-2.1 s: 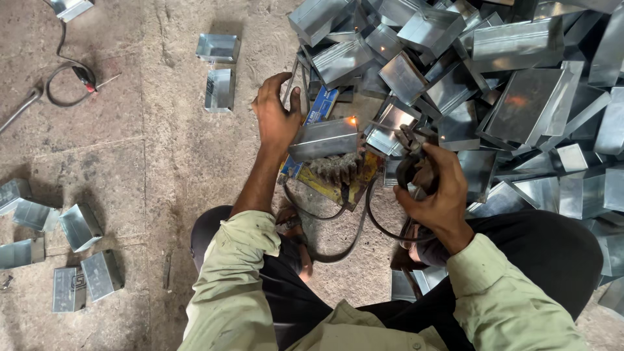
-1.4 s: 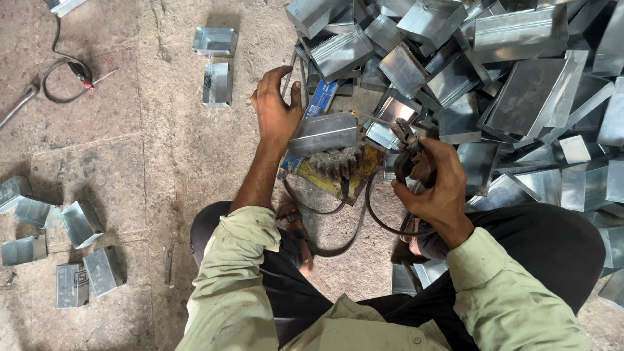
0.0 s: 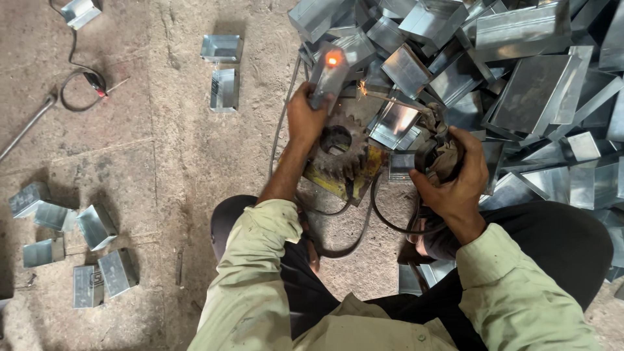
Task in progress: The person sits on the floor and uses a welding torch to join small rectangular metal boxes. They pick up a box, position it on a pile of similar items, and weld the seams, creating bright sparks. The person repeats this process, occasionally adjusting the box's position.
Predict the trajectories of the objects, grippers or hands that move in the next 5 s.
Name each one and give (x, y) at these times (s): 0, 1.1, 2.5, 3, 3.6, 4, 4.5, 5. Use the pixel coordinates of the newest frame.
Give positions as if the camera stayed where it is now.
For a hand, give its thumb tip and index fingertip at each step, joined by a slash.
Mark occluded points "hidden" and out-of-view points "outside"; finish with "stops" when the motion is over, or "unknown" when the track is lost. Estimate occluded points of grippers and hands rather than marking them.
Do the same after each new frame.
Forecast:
welding electrode holder: (439, 148) (422, 162) (443, 159) (445, 156) (420, 152) stops
small rectangular metal box: (328, 78) (328, 118) (325, 119) (326, 119) (334, 133) stops
left hand: (329, 101)/(320, 92) (323, 114)/(324, 120) (317, 105)/(318, 108) (322, 122)/(330, 111) (321, 123)/(326, 103) (308, 113)/(309, 97) (310, 116)/(313, 97) (316, 116)/(321, 103)
right hand: (413, 167)/(453, 129) (408, 188)/(432, 146) (421, 183)/(457, 141) (421, 180)/(461, 139) (403, 177)/(432, 136) (407, 180)/(432, 137) (408, 181)/(439, 139) (407, 181)/(432, 138)

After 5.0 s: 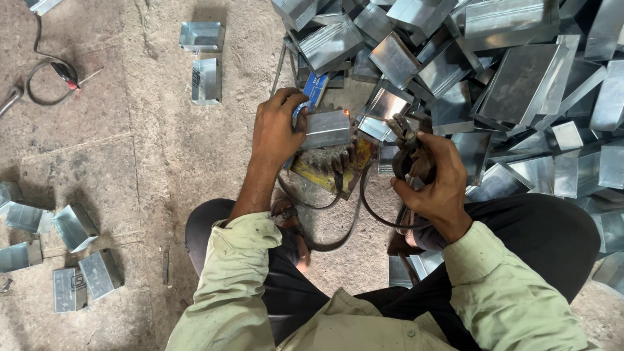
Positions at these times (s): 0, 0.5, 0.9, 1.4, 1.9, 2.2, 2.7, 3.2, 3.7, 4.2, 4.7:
welding electrode holder: (409, 153) (410, 151) (409, 151) (425, 147) (427, 149) (412, 152) (392, 149) (396, 148) (393, 150) (430, 148) (370, 175)
small rectangular metal box: (323, 130) (322, 130) (321, 131) (321, 128) (305, 93) (305, 114) stops
left hand: (302, 113)/(306, 99) (302, 114)/(306, 100) (305, 111)/(307, 100) (308, 113)/(304, 87) (309, 100)/(301, 97) (303, 112)/(291, 110) (303, 114)/(303, 115) stops
right hand: (396, 178)/(421, 134) (397, 178)/(422, 134) (394, 175)/(419, 134) (405, 169)/(440, 128) (406, 172)/(441, 131) (396, 177)/(423, 134) (382, 170)/(401, 130) (387, 171)/(408, 132) (384, 173)/(404, 131) (427, 138)/(445, 120) (370, 194)/(360, 165)

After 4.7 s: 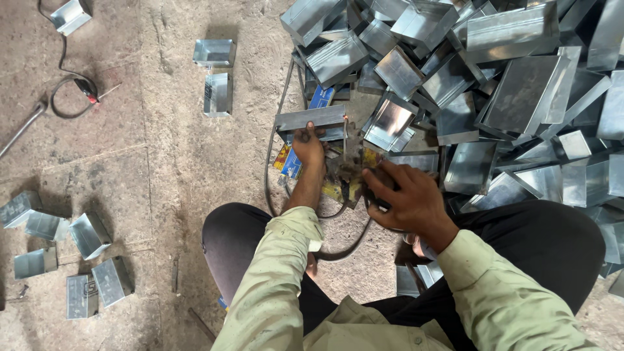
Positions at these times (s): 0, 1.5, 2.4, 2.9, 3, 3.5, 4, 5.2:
welding electrode holder: (375, 183) (395, 157) (435, 148) (396, 158) (396, 157) (393, 157) (394, 156) (426, 144)
small rectangular metal box: (312, 125) (314, 122) (314, 122) (314, 122) (314, 122) (313, 123) (313, 123) (271, 147)
left hand: (310, 122)/(313, 128) (312, 121)/(316, 129) (311, 122)/(313, 126) (312, 121)/(315, 127) (312, 121)/(315, 127) (312, 121)/(316, 128) (311, 122)/(313, 125) (251, 138)/(244, 142)
right hand: (375, 202)/(366, 173) (385, 179)/(402, 138) (424, 150)/(448, 122) (386, 177)/(402, 140) (388, 176)/(405, 139) (385, 177)/(402, 138) (387, 175)/(403, 137) (407, 159)/(436, 119)

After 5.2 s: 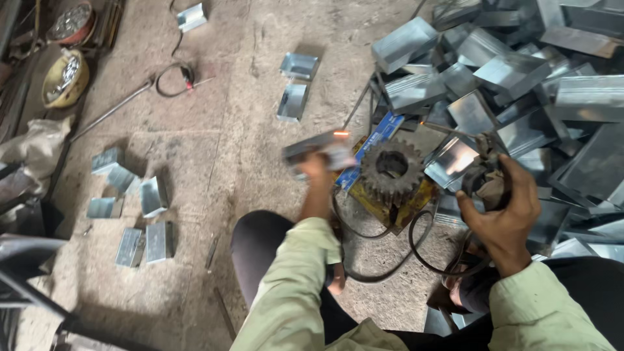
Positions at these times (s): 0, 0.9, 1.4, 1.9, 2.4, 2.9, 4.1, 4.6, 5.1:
welding electrode holder: (486, 178) outside outside (545, 164) (479, 174) (471, 175) (471, 173) (490, 175) (494, 172)
small rectangular metal box: (318, 153) (169, 192) stops
small rectangular metal box: (452, 162) (460, 144) (467, 126) (388, 148) (390, 139) (395, 138) (385, 143) (385, 143) (399, 139)
left hand: (307, 138)/(300, 140) (460, 184)/(466, 175) (442, 133)/(440, 122) (387, 168)/(394, 133) (380, 153)/(392, 126) (386, 150)/(393, 113) (368, 99)/(366, 82) (360, 89)/(349, 69) (389, 150)/(391, 127)
right hand: (462, 189)/(502, 157) (594, 175)/outside (594, 167)/outside (509, 167)/(566, 146) (452, 188)/(497, 159) (448, 188)/(488, 159) (451, 186)/(481, 162) (462, 184)/(512, 160) (464, 183)/(518, 157)

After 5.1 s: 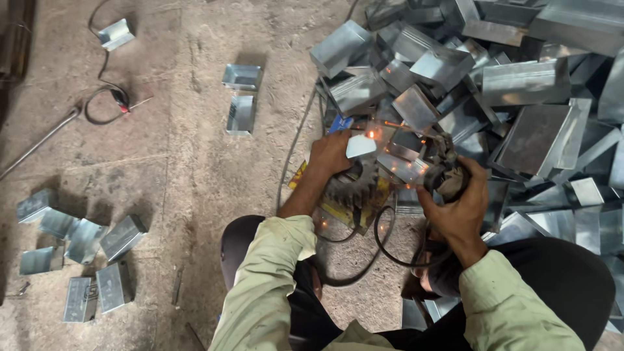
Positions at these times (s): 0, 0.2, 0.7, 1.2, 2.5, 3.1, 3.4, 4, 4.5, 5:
welding electrode holder: (444, 173) (448, 175) (436, 176) (425, 184) (421, 180) (448, 171) (525, 169) (508, 166) (435, 165) (420, 163)
small rectangular metal box: (356, 147) (337, 116) (339, 149) (339, 145) (340, 143) (338, 146) (332, 154) (347, 148) (353, 145) (348, 145)
left hand: (348, 159)/(347, 136) (345, 134)/(327, 120) (331, 145)/(326, 148) (331, 144)/(335, 149) (330, 144)/(337, 151) (327, 145)/(329, 143) (324, 137)/(330, 139) (335, 151)/(343, 137) (339, 144)/(348, 127) (329, 165)/(331, 152)
right hand: (420, 187)/(463, 157) (422, 185)/(465, 156) (416, 193)/(452, 161) (410, 200)/(433, 165) (410, 196)/(428, 166) (425, 186)/(465, 157) (481, 175)/(551, 166) (467, 174)/(532, 156) (411, 182)/(446, 150) (401, 182)/(426, 146)

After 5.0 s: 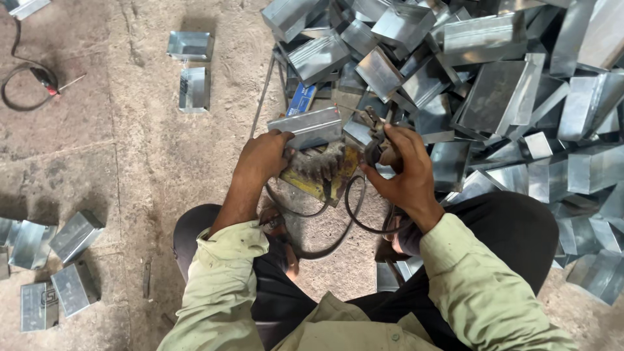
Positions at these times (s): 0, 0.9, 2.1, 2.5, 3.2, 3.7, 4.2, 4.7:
welding electrode holder: (381, 144) (385, 142) (387, 157) (385, 146) (380, 148) (379, 150) (395, 142) (399, 142)
left hand: (290, 152)/(291, 137) (291, 157)/(291, 140) (289, 145)/(290, 129) (253, 114)/(249, 94) (232, 98)/(220, 76) (235, 97)/(224, 77) (229, 98)/(210, 75) (324, 142)/(310, 99)
right hand: (364, 165)/(386, 125) (371, 160)/(388, 131) (366, 165)/(384, 128) (369, 162)/(387, 141) (366, 166)/(385, 128) (364, 163)/(384, 129) (373, 158)/(404, 124) (376, 159)/(411, 124)

